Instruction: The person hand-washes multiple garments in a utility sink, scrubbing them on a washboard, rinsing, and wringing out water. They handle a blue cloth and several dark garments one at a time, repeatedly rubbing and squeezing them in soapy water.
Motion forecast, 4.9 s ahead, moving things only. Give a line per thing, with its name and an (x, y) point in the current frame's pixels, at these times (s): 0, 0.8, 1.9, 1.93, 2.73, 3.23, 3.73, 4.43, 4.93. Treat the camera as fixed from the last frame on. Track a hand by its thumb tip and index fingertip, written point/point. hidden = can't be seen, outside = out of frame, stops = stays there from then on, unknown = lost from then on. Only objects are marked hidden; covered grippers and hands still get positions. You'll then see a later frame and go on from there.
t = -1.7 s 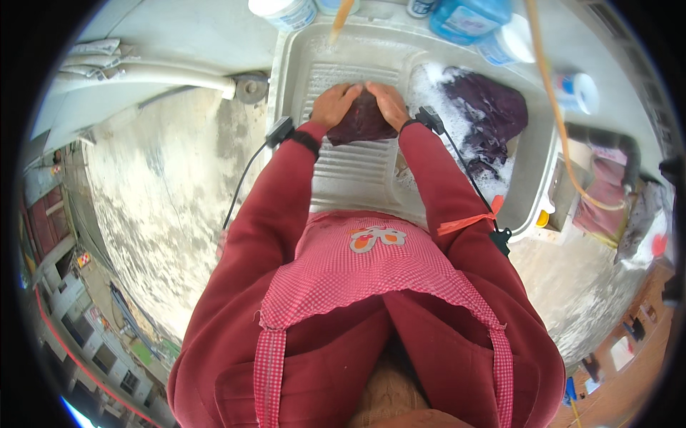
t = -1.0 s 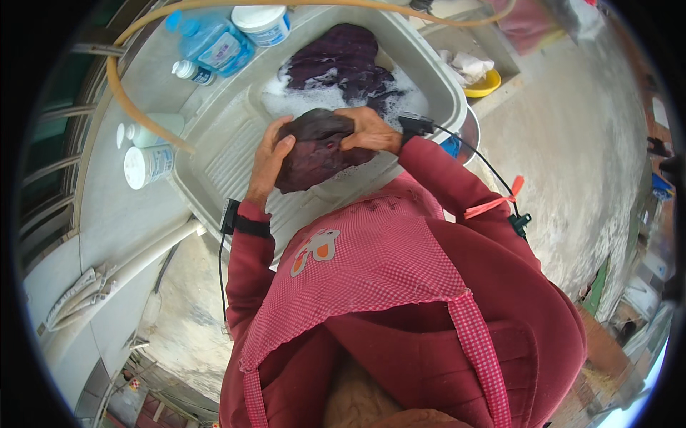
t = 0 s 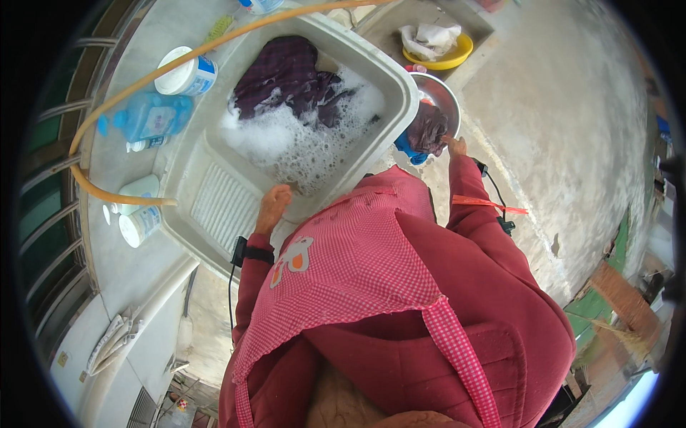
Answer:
dark purple striped garment: (287, 80) (287, 80) (231, 104) (247, 84) (192, 190) (226, 198) (235, 195) (236, 198) (230, 200)
left hand: (289, 192)/(288, 186) (295, 192)/(294, 189) (283, 142)/(241, 116) (282, 138)/(250, 115) (161, 238)/(154, 219) (197, 199)/(185, 202) (236, 199)/(226, 201) (224, 199)/(209, 199) (213, 203)/(204, 201)
right hand: (441, 134)/(459, 134) (345, 59)/(338, 48) (238, 66)/(207, 70) (233, 60)/(203, 62) (220, 161)/(215, 153) (212, 152)/(206, 142) (224, 196)/(213, 187) (213, 197)/(211, 183) (209, 196)/(204, 182)

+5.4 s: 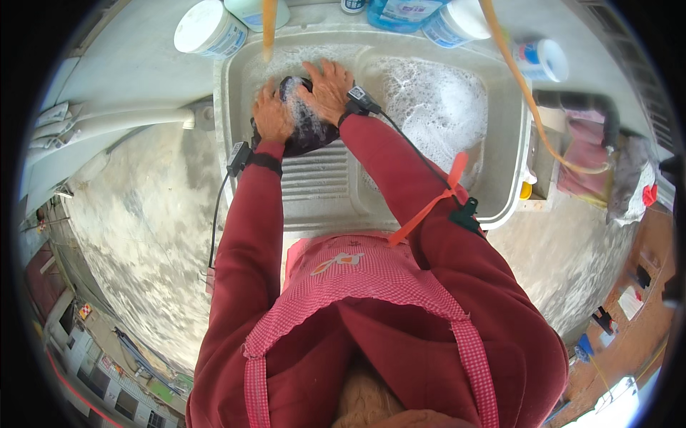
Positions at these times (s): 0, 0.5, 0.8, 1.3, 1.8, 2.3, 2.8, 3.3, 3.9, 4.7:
dark purple striped garment: (303, 118) (308, 118) (311, 156) (308, 165) (308, 157) (310, 149) (305, 140) (311, 149) (317, 138) (404, 112)
left hand: (290, 103)/(281, 90) (300, 108)/(288, 92) (317, 170)/(303, 150) (322, 181)/(303, 154) (316, 172)/(298, 149) (314, 151)/(299, 130) (299, 126)/(284, 111) (310, 143)/(303, 133) (296, 112)/(295, 115) (309, 37)/(307, 40)
right hand: (300, 95)/(304, 78) (303, 97)/(308, 82) (312, 178)/(303, 154) (311, 180)/(303, 156) (310, 172)/(307, 140) (308, 148)/(303, 126) (300, 119)/(297, 107) (315, 135)/(312, 130) (319, 102)/(317, 105) (493, 156)/(502, 145)

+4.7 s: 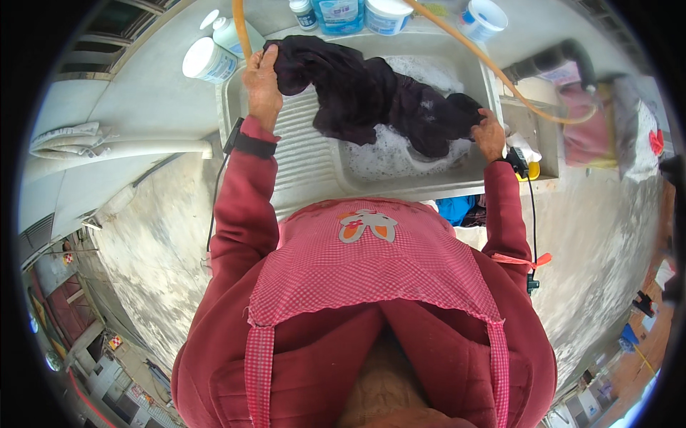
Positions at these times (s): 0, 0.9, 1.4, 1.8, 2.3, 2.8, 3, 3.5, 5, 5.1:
dark purple striped garment: (370, 96) (389, 110) (388, 105) (449, 95) (453, 64) (423, 113) (414, 117) (387, 99) (381, 119) (385, 120)
left hand: (273, 49)/(273, 53) (395, 137)/(399, 121) (405, 125)/(412, 104) (433, 89)/(433, 80) outside (413, 100)/(418, 56) (405, 83)/(402, 77) (386, 49)/(396, 41) (378, 138)/(384, 134) (374, 134)/(389, 122)
right hand: (472, 124)/(478, 112) (418, 158)/(424, 146) (440, 118)/(432, 116) (529, 57)/(500, 32) (617, 59)/(603, 26) (428, 76)/(417, 67) (413, 77)/(406, 67) (412, 121)/(418, 99) (414, 166)/(402, 158) (410, 169)/(398, 159)

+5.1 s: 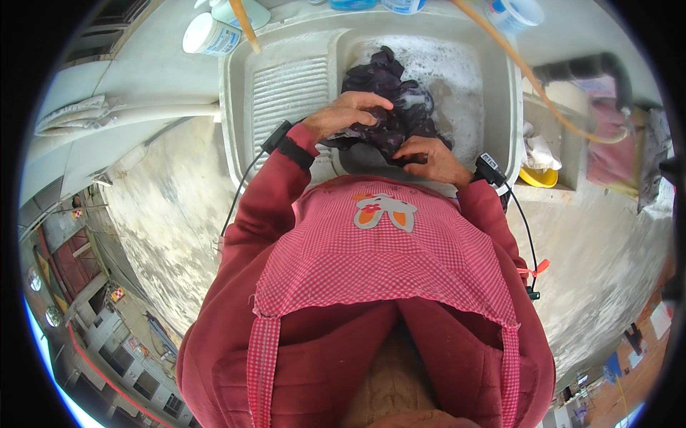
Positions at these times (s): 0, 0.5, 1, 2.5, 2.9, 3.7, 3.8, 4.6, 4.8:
dark purple striped garment: (388, 107) (384, 108) (388, 103) (438, 75) (418, 92) (418, 94) (418, 98) (448, 78) (473, 82)
left hand: (373, 122)/(392, 109) (354, 118)/(390, 91) (352, 103)/(358, 65) outside (383, 111)/(393, 106) (385, 135)/(395, 131) (384, 150)/(389, 149) (378, 17)/(398, 7) unknown
right hand: (410, 163)/(397, 150) (379, 134)/(365, 120) (417, 76)/(411, 77) unknown

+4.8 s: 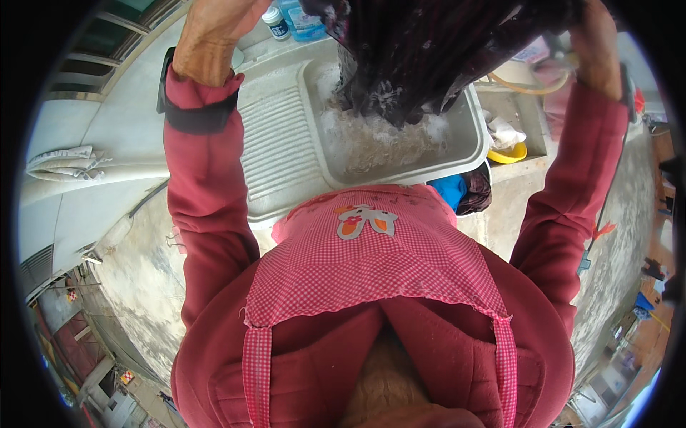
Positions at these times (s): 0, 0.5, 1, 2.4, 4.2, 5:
dark purple striped garment: (423, 48) (383, 107) (366, 35) (274, 127) (275, 140) (274, 121)
left hand: outside (382, 111)/(388, 105) (367, 107)/(331, 55) (260, 108)/(248, 103) (287, 145)/(273, 134) (266, 112)/(261, 110)
right hand: outside (385, 116)/(384, 105) outside (267, 102)/(269, 89) (282, 143)/(275, 128) (272, 107)/(272, 98)

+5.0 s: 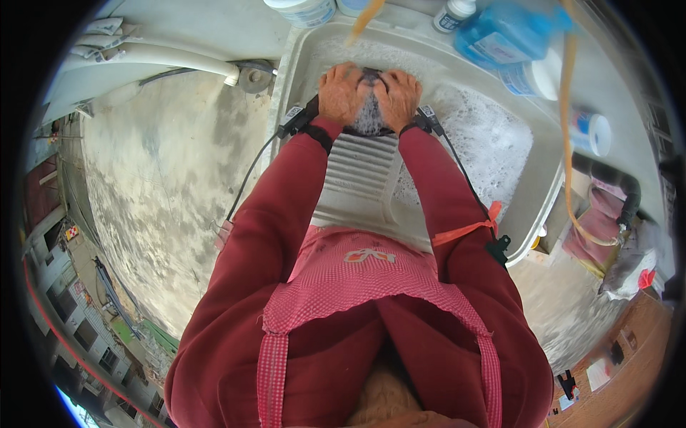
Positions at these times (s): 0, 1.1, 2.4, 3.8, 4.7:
dark purple striped garment: (368, 105) (369, 108) (363, 148) (366, 141) (369, 135)
left hand: (367, 92)/(359, 81) (369, 89)/(362, 80) (371, 161)/(362, 137) (374, 144)/(371, 133) (363, 114)/(362, 112)
right hand: (375, 89)/(380, 76) (374, 84)/(382, 78) (372, 155)/(379, 134) (379, 144)/(378, 139) (383, 109)/(375, 104)

